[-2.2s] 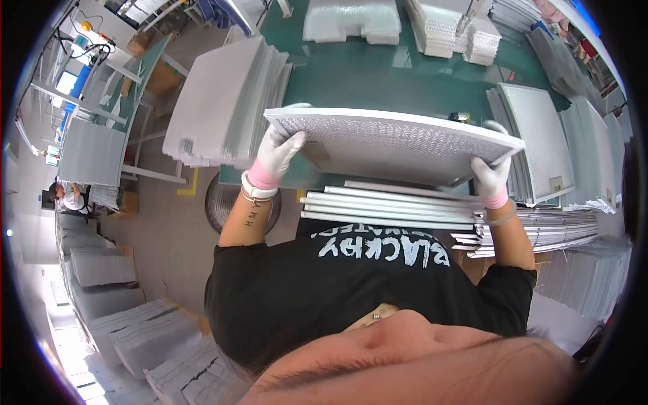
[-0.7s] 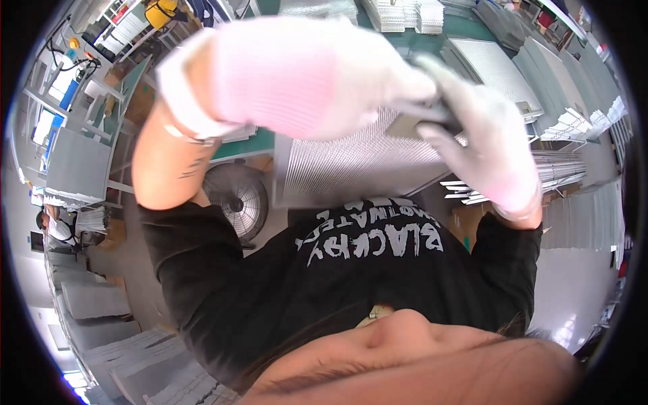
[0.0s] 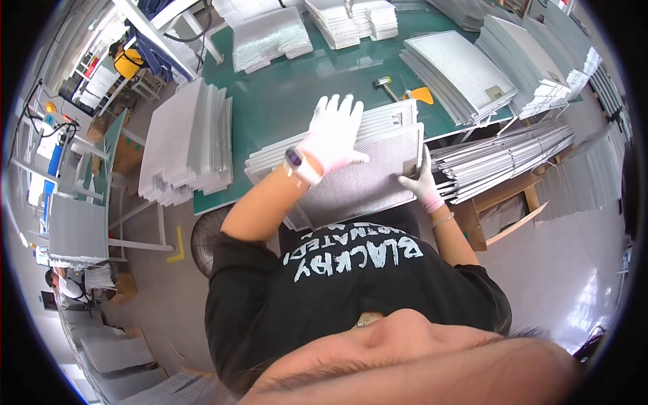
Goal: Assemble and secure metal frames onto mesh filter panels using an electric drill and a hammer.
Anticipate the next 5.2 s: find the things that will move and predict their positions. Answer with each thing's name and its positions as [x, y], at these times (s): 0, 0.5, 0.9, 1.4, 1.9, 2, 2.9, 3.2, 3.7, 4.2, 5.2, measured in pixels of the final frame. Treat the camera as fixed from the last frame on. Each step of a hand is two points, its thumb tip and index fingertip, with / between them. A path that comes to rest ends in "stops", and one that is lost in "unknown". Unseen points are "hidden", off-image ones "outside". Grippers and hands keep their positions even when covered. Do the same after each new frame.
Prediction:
orange electric drill with screw feeder: hidden hidden outside outside outside outside outside [306, 27] [312, 61] [289, 49] [290, 66]
framed mesh filter panel: [359, 182] [378, 172] [313, 197] [320, 187] [334, 186] [335, 186] [333, 161] [324, 172] [335, 184] [336, 178] [343, 172]
framed mesh filter panel: hidden hidden hidden [317, 163] [334, 167] [333, 169] [313, 144] stops
framed mesh filter panel: hidden hidden hidden [318, 159] [334, 163] [333, 165] [313, 140] stops
framed mesh filter panel: hidden hidden hidden [312, 151] [329, 155] [328, 156] [301, 128] stops
framed mesh filter panel: hidden hidden hidden [310, 146] [327, 149] [326, 150] [296, 123] stops
framed mesh filter panel: hidden hidden hidden [306, 140] [324, 143] [323, 144] [287, 116] stops
framed mesh filter panel: hidden hidden hidden [304, 135] [322, 137] [321, 139] [281, 111] stops
framed mesh filter panel: hidden hidden [283, 133] [289, 128] [316, 132] [315, 133] [278, 108] stops
left hand: [367, 151]/[362, 98] [331, 187]/[297, 107] [276, 212]/[243, 177] [275, 200]/[251, 172] [291, 206]/[264, 174] [288, 205]/[272, 178] [319, 159]/[318, 131] [313, 163]/[306, 145] [332, 184]/[318, 176] [334, 176]/[321, 168] [341, 172]/[329, 160]
right hand: [398, 180]/[419, 147] [437, 167]/[437, 78] [358, 170]/[324, 113] [375, 176]/[370, 145] [387, 178]/[384, 138] [382, 181]/[380, 152] outside outside outside [306, 2]/outside [292, 83]/[292, 49]

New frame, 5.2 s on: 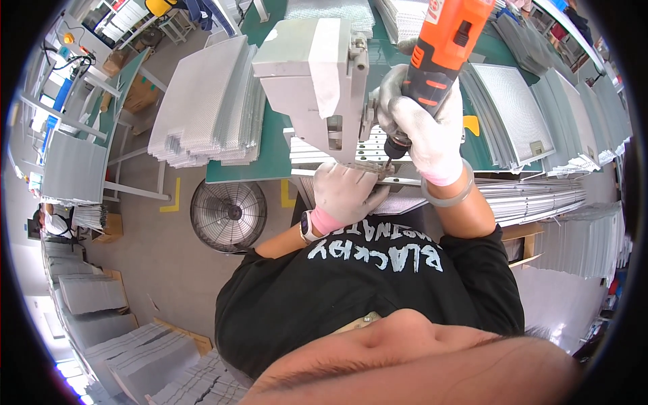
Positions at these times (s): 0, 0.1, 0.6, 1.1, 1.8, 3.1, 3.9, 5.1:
orange electric drill with screw feeder: [390, 76] [387, 72] [413, 39] [410, 48] [414, 61] [394, 72] [413, 38] [409, 49]
framed mesh filter panel: [390, 192] [390, 193] [384, 237] stops
framed mesh filter panel: [377, 165] [377, 165] [377, 165] [387, 193] [387, 192] [388, 197] [383, 229] [383, 229]
framed mesh filter panel: [374, 155] [374, 155] [374, 155] [374, 155] [374, 155] [374, 155] [374, 177] [384, 183]
left hand: [383, 187]/[375, 172] [382, 186]/[374, 173] [350, 169]/[366, 142] [373, 183]/[370, 172] [379, 182]/[364, 179] [381, 184]/[364, 179] [365, 162]/[376, 138] [380, 174]/[370, 162]
right hand: [390, 101]/[399, 58] [390, 92]/[402, 52] outside [446, 1]/outside [452, 27]/[459, 13] [396, 95]/[413, 56] [440, 0]/outside [445, 17]/[450, 1]

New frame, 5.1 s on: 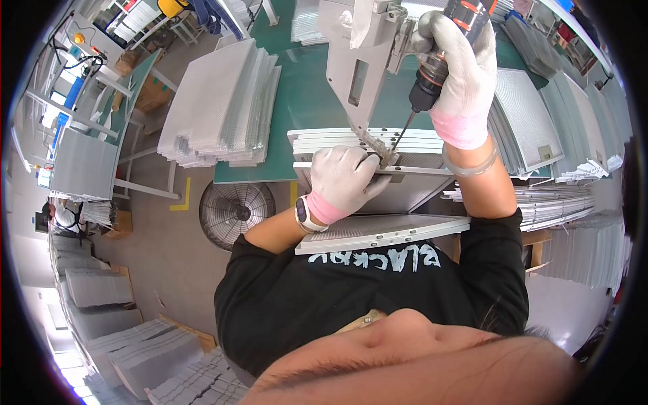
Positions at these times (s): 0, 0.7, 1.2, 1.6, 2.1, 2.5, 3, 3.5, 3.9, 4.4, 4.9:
orange electric drill with screw feeder: [407, 51] [393, 67] [392, 69] [425, 36] [407, 34] [404, 47] [399, 47] [375, 59] [389, 64] [387, 55] [392, 39]
framed mesh filter panel: [387, 186] [389, 189] [389, 190] [380, 199] [380, 224] stops
framed mesh filter panel: [380, 152] [380, 152] [380, 152] [380, 152] [388, 180] [389, 184] [388, 183] [390, 183] [391, 184] [389, 186] [384, 185]
left hand: [383, 178]/[372, 165] [384, 181]/[372, 174] [382, 181]/[372, 172] [357, 192]/[369, 179] [373, 167]/[382, 155] [382, 174]/[372, 165] [380, 174]/[372, 165] [381, 175]/[370, 170] [382, 178]/[370, 171] [380, 176]/[372, 167] [373, 177]/[373, 165]
right hand: [441, 16]/[447, 0] [403, 74]/[414, 27] [396, 84]/[411, 48] outside outside outside [439, 17]/[421, 14] [387, 69]/[392, 32] [403, 83]/[399, 39] [404, 63]/[402, 41] [468, 37]/[462, 14]

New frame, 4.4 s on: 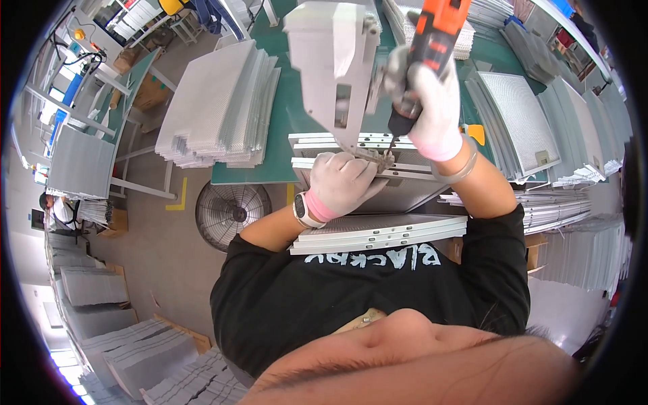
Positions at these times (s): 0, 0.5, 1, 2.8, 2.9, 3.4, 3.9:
orange electric drill with screw feeder: [390, 61] [396, 45] [395, 46] [386, 65] [390, 67] [391, 68] [427, 40]
framed mesh filter panel: [388, 190] [384, 189] [379, 191] [380, 220] stops
framed mesh filter panel: [390, 166] [390, 166] [376, 164] [391, 187] stops
left hand: [379, 180]/[371, 171] [372, 181]/[372, 169] [358, 172]/[362, 157] [382, 178]/[368, 171] [381, 180]/[374, 168] [381, 178]/[380, 163] [361, 179]/[375, 164]
right hand: [406, 69]/[405, 47] [472, 46]/[466, 22] [433, 6]/[431, 3] [401, 69]/[406, 39] [406, 77]/[407, 48] [408, 86]/[405, 64] [472, 8]/outside

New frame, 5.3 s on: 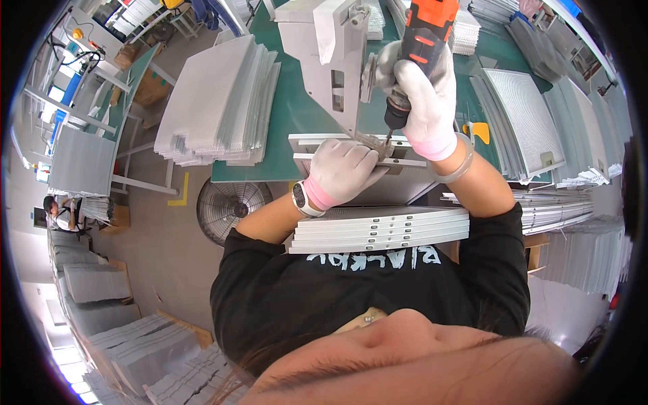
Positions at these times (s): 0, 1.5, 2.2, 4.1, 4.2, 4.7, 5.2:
orange electric drill with screw feeder: [383, 56] [427, 29] [403, 40] [417, 23] [417, 22] [389, 31] [387, 42]
framed mesh filter panel: [387, 180] [377, 213] stops
framed mesh filter panel: [383, 145] [383, 145] [386, 178] [384, 188] [376, 206] stops
framed mesh filter panel: [379, 138] [379, 138] [379, 138] [379, 138] [379, 138] [381, 171] [381, 174]
left hand: [378, 169]/[372, 158] [358, 160]/[375, 141] [378, 164]/[366, 159] [353, 163]/[368, 151] [357, 139]/[369, 115] [370, 153]/[358, 144] [375, 159]/[362, 147]
right hand: [408, 55]/[398, 44] outside [433, 10]/outside outside outside [420, 13]/[412, 1] [402, 53]/[406, 30]

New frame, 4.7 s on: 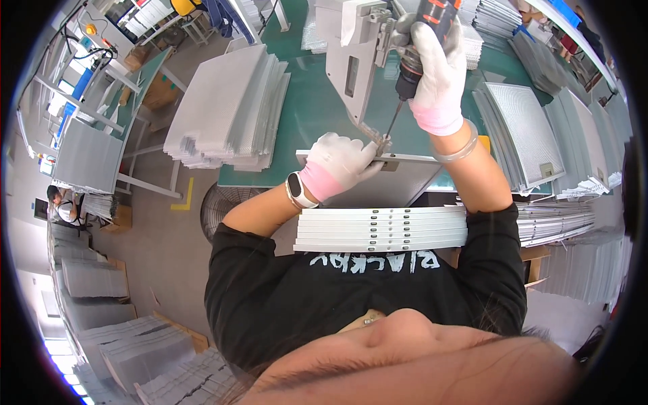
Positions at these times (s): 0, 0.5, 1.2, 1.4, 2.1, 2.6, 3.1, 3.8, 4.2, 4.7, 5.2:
orange electric drill with screw feeder: [395, 46] [393, 56] [399, 54] [401, 54] [408, 48] [398, 46] [403, 47] [402, 41] [401, 45] [393, 54] [386, 59]
right hand: [423, 29]/[416, 17] [406, 66]/[411, 45] [417, 56]/[421, 39] [419, 53]/[427, 37] [424, 44]/[429, 30] [422, 40]/[424, 28] [427, 39]/[433, 23] [433, 30]/[437, 14] [426, 34]/[435, 16] [402, 71]/[418, 42] [399, 78]/[410, 47]

